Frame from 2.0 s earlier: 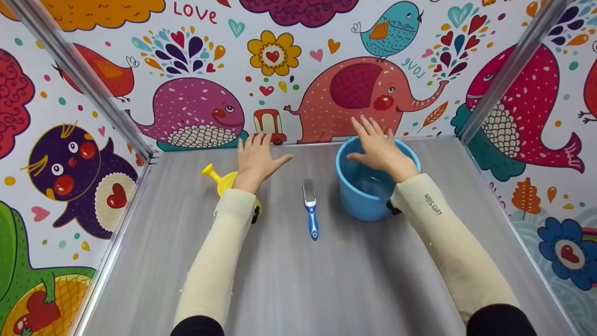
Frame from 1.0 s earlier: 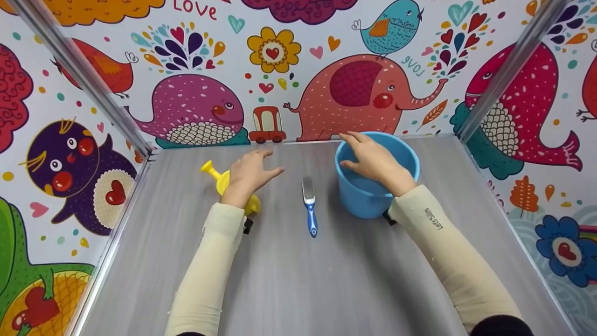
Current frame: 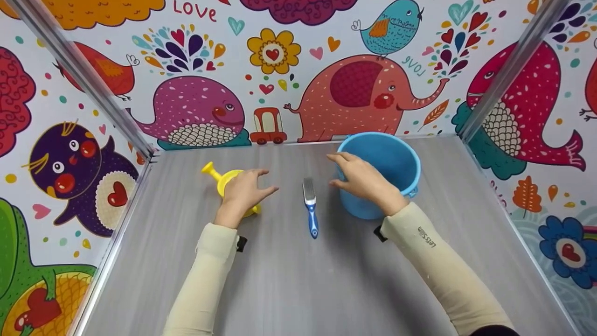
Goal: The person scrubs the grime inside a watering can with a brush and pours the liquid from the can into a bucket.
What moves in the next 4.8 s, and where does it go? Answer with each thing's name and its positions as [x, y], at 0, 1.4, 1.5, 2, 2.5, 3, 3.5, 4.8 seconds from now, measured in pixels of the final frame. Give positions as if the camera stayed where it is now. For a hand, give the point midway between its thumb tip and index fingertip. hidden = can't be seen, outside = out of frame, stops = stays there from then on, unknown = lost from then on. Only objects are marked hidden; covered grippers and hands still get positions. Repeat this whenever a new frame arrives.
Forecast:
left hand: [272, 184] [266, 205] [265, 206] [263, 210] [256, 210] [257, 212] [259, 209] [260, 203]
right hand: [327, 175] [317, 198] [316, 199] [315, 208] [316, 213] [317, 216] [317, 219] [315, 224]

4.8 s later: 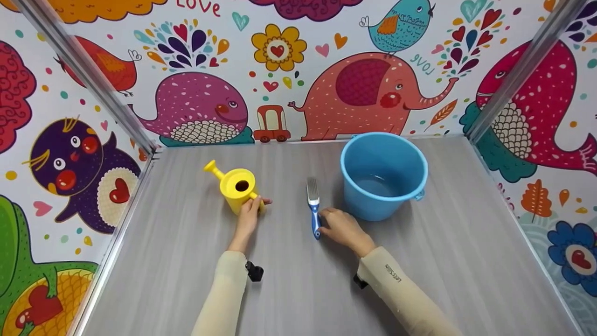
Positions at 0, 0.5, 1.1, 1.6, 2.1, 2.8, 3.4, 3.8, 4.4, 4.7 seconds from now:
yellow watering can: [238, 189] [238, 189] [238, 189] [239, 189] [245, 189] [255, 193] [275, 200] [280, 199] [283, 198] [286, 200]
blue-handled brush: [314, 207] [315, 207] [315, 207] [315, 209] [324, 200] [317, 195] [306, 196] [299, 192] [290, 186] [292, 189]
left hand: [263, 203] [264, 203] [264, 204] [264, 205] [259, 209] [263, 215] [279, 223] [283, 224] [290, 214] [293, 213]
right hand: [318, 225] [317, 227] [318, 226] [319, 228] [327, 217] [336, 202] [326, 195] [309, 187] [291, 178] [292, 178]

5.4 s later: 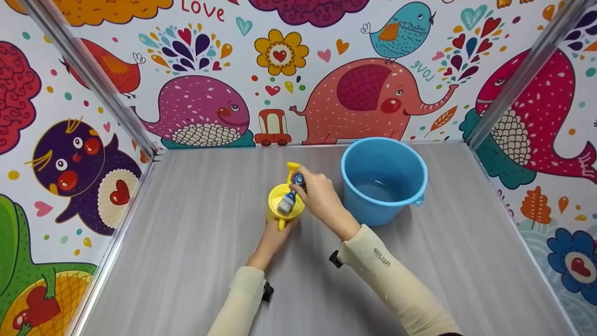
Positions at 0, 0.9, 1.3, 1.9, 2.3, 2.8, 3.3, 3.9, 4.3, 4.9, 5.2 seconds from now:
blue-handled brush: [292, 194] [289, 198] [289, 197] [289, 198] [289, 203] [288, 206] [289, 206] [291, 206] [292, 206] [291, 211] [290, 212]
right hand: [291, 186] [285, 193] [287, 194] [286, 195] [287, 205] [285, 210] [287, 210] [289, 204] [290, 205] [287, 217] [287, 216]

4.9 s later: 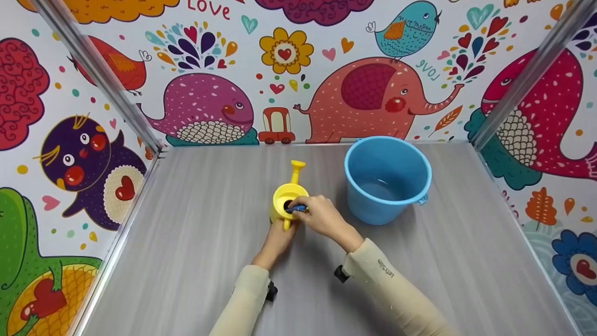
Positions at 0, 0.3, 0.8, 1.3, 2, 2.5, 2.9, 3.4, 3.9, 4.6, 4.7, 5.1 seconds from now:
right hand: [290, 215] [290, 213] [293, 216] [296, 210] [296, 206] [294, 215] [294, 215] [301, 201] [301, 205] [295, 214] [297, 212] [305, 206]

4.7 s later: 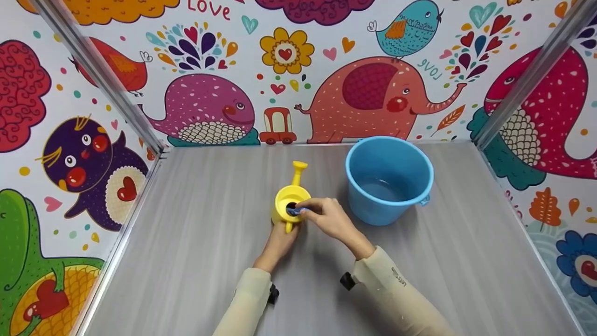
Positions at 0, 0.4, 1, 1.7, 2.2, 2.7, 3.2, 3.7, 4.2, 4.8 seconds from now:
right hand: [298, 213] [306, 206] [303, 208] [297, 217] [307, 212] [315, 211] [306, 213] [302, 216] [308, 214] [315, 208]

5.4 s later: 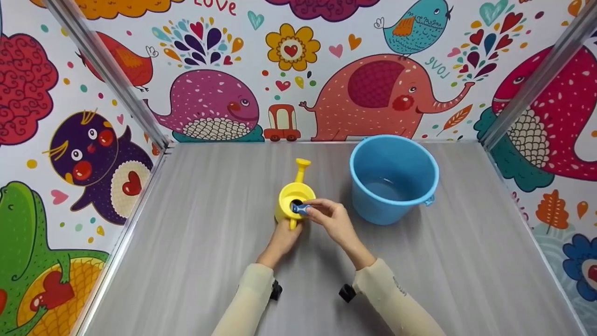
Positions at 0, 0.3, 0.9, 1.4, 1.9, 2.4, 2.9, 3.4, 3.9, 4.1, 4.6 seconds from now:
right hand: [305, 210] [303, 211] [306, 220] [307, 225] [307, 223] [302, 218] [302, 222] [304, 227] [300, 230] [297, 230] [296, 221]

